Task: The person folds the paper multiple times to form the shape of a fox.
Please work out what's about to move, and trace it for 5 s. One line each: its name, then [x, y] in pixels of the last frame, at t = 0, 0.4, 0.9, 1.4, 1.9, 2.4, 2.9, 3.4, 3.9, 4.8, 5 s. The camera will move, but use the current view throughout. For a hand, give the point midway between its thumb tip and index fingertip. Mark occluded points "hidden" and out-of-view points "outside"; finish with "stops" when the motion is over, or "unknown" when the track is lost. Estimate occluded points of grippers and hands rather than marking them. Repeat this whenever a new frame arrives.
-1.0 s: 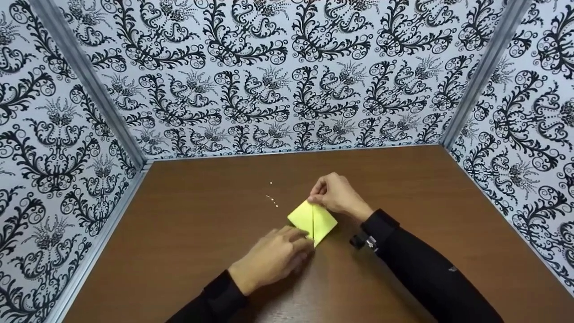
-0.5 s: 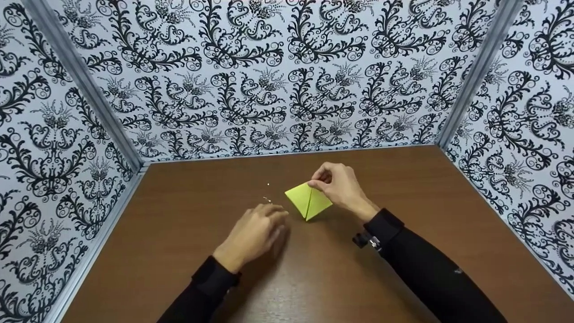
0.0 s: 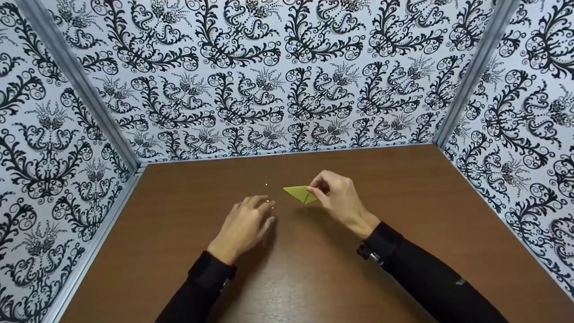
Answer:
yellow folded paper: [304, 193] [301, 202] [303, 220] [304, 223] stops
left hand: [276, 212] [270, 210] [273, 212] [289, 225] [294, 243] [293, 244] [294, 245] [296, 246] [300, 244] [291, 235] [281, 231]
right hand: [312, 191] [311, 209] [309, 237] [309, 247] [310, 250] [311, 246] [316, 231] [315, 238] stops

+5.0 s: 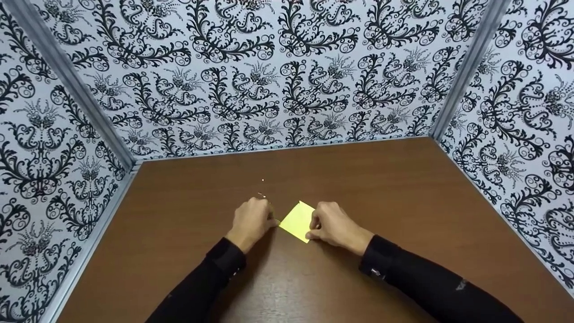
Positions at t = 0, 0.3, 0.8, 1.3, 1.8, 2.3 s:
left hand: [278, 226] [277, 224] [297, 243] [300, 247] stops
right hand: [310, 237] [310, 236] [311, 236] [311, 235] [311, 237] [327, 218]

